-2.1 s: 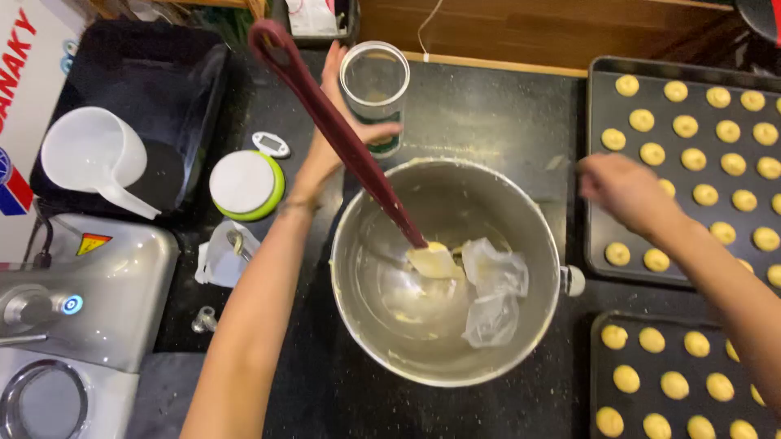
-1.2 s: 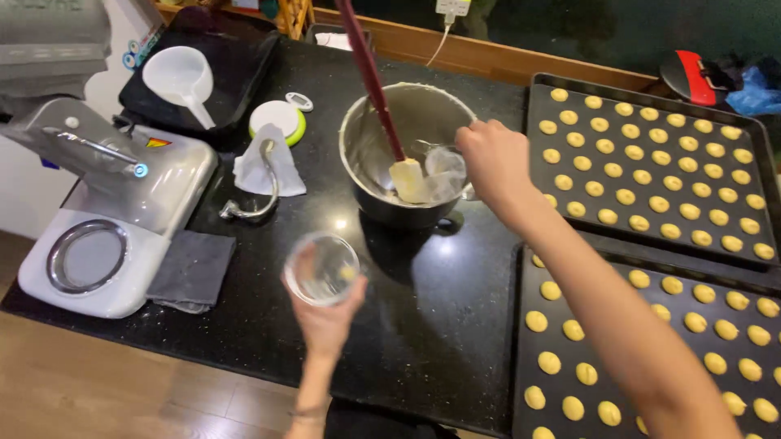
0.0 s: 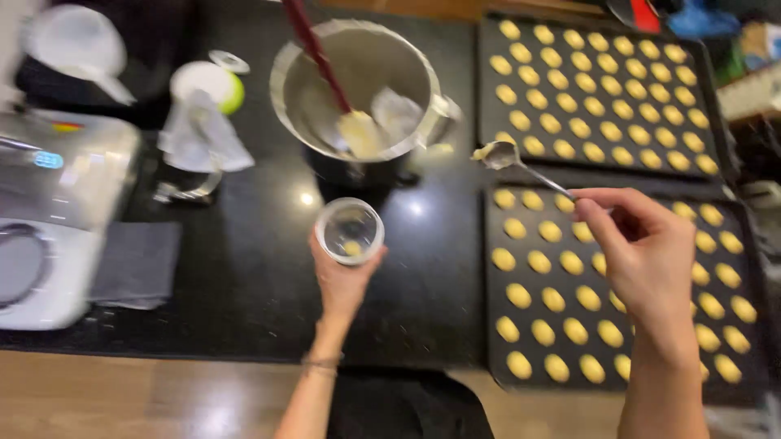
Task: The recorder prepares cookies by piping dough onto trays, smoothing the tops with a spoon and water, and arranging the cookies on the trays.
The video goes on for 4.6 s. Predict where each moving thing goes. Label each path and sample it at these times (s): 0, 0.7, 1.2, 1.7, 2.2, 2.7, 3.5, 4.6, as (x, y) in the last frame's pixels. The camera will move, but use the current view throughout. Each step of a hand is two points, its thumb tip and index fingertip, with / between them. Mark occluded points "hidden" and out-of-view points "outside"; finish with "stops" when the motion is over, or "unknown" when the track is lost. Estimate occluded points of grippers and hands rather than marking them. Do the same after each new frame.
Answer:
clear plastic jar with green label: (349, 234) (365, 236) (365, 236) (365, 236) (365, 236) (381, 250) (423, 275) (418, 285)
long metal spoon: (543, 179) (608, 286) (590, 266) (631, 281) (618, 311) (530, 266) (436, 291) (443, 296)
left hand: (385, 250)/(325, 215) (442, 305)/(429, 293) (439, 303)/(426, 293) (438, 303)/(425, 294) (414, 300)/(380, 301) (406, 261)/(353, 233) (417, 277)/(410, 284) (440, 279)/(404, 291)
right hand: (580, 206)/(574, 195) (630, 296)/(629, 290) (610, 271)/(612, 270) (654, 292)/(653, 288) (653, 341)/(645, 333) (577, 277)/(567, 269) (473, 310)/(455, 291) (522, 353)/(497, 330)

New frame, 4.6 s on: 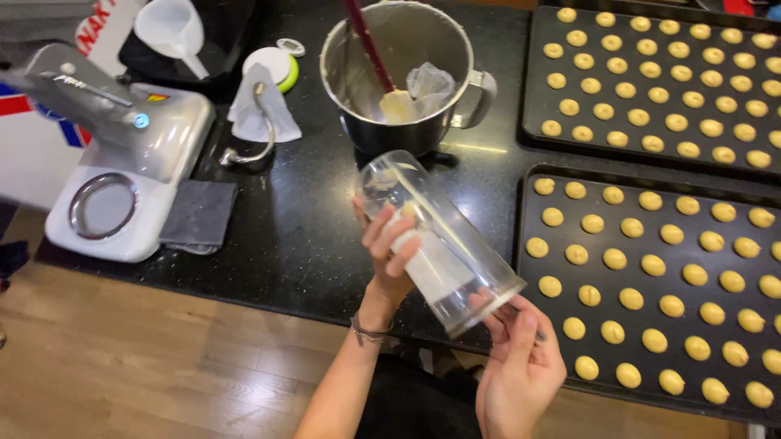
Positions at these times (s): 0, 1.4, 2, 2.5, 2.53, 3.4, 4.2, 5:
clear plastic jar with green label: (434, 241) (479, 209) stops
long metal spoon: (458, 254) outside (686, 349) (640, 368) (636, 368) (626, 360) (700, 352) (762, 356)
left hand: (458, 241)/(418, 241) (484, 249)/(466, 241) (500, 291)/(500, 283) (503, 297)/(506, 293) stops
right hand: (532, 314)/(509, 293) outside (729, 382)/(711, 370) (678, 412)/(667, 397) (672, 411)/(663, 397) (653, 397)/(647, 386) (774, 401)/(742, 379) outside

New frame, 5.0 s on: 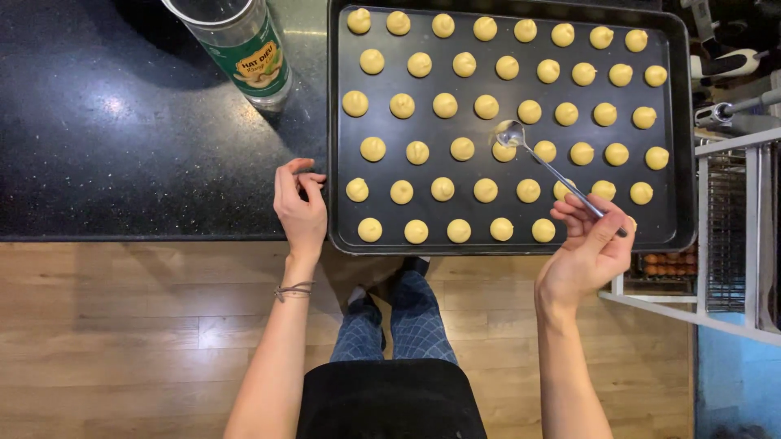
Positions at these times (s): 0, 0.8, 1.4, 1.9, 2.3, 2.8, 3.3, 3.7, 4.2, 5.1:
clear plastic jar with green label: (240, 46) (240, 46) (240, 46) (240, 46) (240, 46) (240, 46) (240, 46) (240, 46) (234, 17) outside
long metal spoon: (559, 178) (595, 195) (638, 225) (625, 192) (609, 172) (588, 169) (587, 179) (644, 202) (684, 210) outside
left hand: (304, 175)/(308, 166) (305, 174)/(309, 166) (304, 175)/(308, 167) (304, 175)/(308, 166) (306, 171)/(306, 164) (302, 175)/(299, 167) (302, 176)/(300, 167) (298, 176)/(299, 170) (287, 33)/(180, 4) outside
right hand: (621, 214)/(594, 200) (658, 239)/(634, 222) (703, 276)/(676, 258) (675, 226)/(652, 212) (650, 197)/(636, 193) (596, 203)/(601, 191) (589, 220)/(594, 207) (686, 257)/(669, 251) outside/(734, 251) outside

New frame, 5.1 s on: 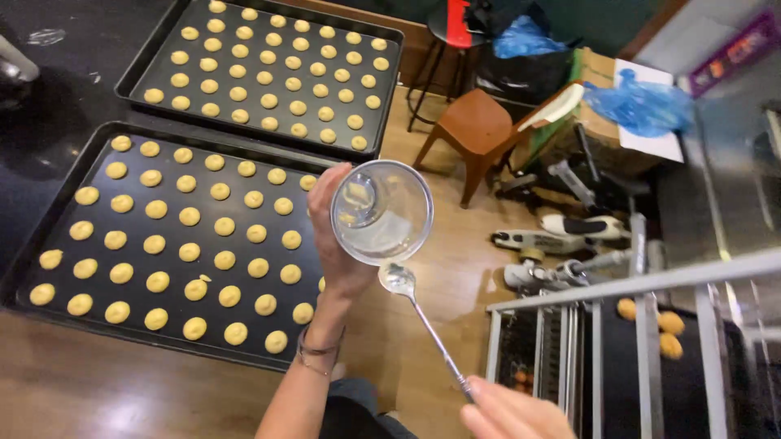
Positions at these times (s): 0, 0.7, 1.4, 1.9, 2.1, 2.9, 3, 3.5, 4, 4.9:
clear plastic jar with green label: (376, 210) (461, 38) outside outside outside outside outside outside (405, 46) (421, 92)
long metal spoon: (430, 329) hidden hidden hidden hidden hidden hidden hidden outside (284, 28)
left hand: (406, 222)/(344, 173) (465, 50)/outside outside outside outside outside outside outside (387, 41)/(410, 69) (399, 95)/(426, 109)
right hand: (501, 408)/(486, 390) (494, 30)/(479, 8) outside outside outside outside outside outside outside (293, 23)/(288, 23)

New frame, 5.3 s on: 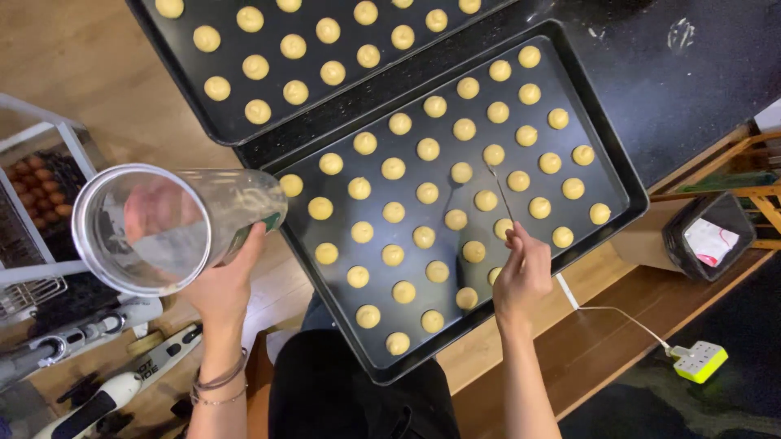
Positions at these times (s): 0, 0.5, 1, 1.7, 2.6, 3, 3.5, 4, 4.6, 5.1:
clear plastic jar with green label: (177, 222) (518, 236) (745, 67) outside stops
long metal spoon: (503, 199) (747, 241) outside outside outside hidden hidden hidden hidden hidden
white plastic scoop with handle: hidden hidden outside outside outside outside (572, 373) (331, 376) (258, 278) (228, 258)
left hand: (262, 227)/(155, 204) (593, 256)/(535, 213) (775, 102)/(759, 44) (711, 13)/outside outside outside outside outside (213, 346)/(259, 366) (168, 311)/(211, 330)
right hand: (510, 235)/(513, 224) outside/(766, 259) outside outside outside outside (727, 423)/(684, 422) (423, 404)/(367, 386) (317, 181)/(305, 151) (369, 150)/(372, 120)

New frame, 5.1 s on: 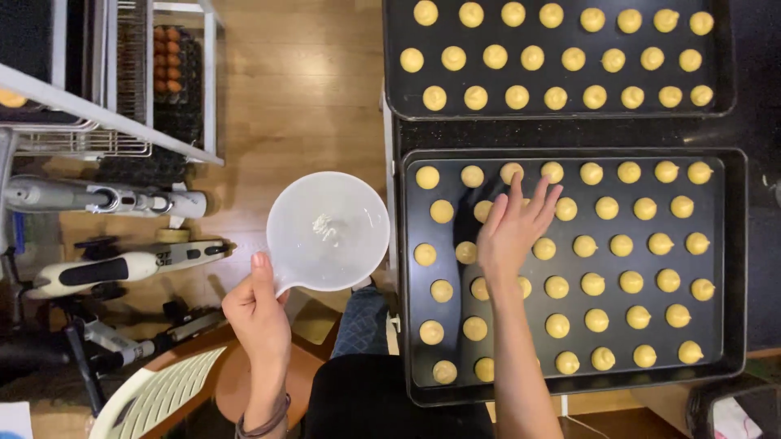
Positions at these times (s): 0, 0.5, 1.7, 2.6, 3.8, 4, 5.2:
white plastic scoop with handle: (327, 233) (347, 222) (556, 247) (559, 263) (696, 250) (712, 249) (703, 246)
left hand: (258, 258)/(282, 294) (274, 243)/(296, 281) (456, 263)/(464, 290) (467, 296)/(487, 310) (558, 264)/(565, 290) (572, 261)/(574, 289) (565, 268)/(574, 287)
right hand: (497, 197)/(515, 171) (470, 202)/(485, 172) (627, 203)/(607, 177) (604, 190)/(610, 165) (693, 187)/(699, 163) (701, 190)/(708, 166) (727, 223)/(723, 199)

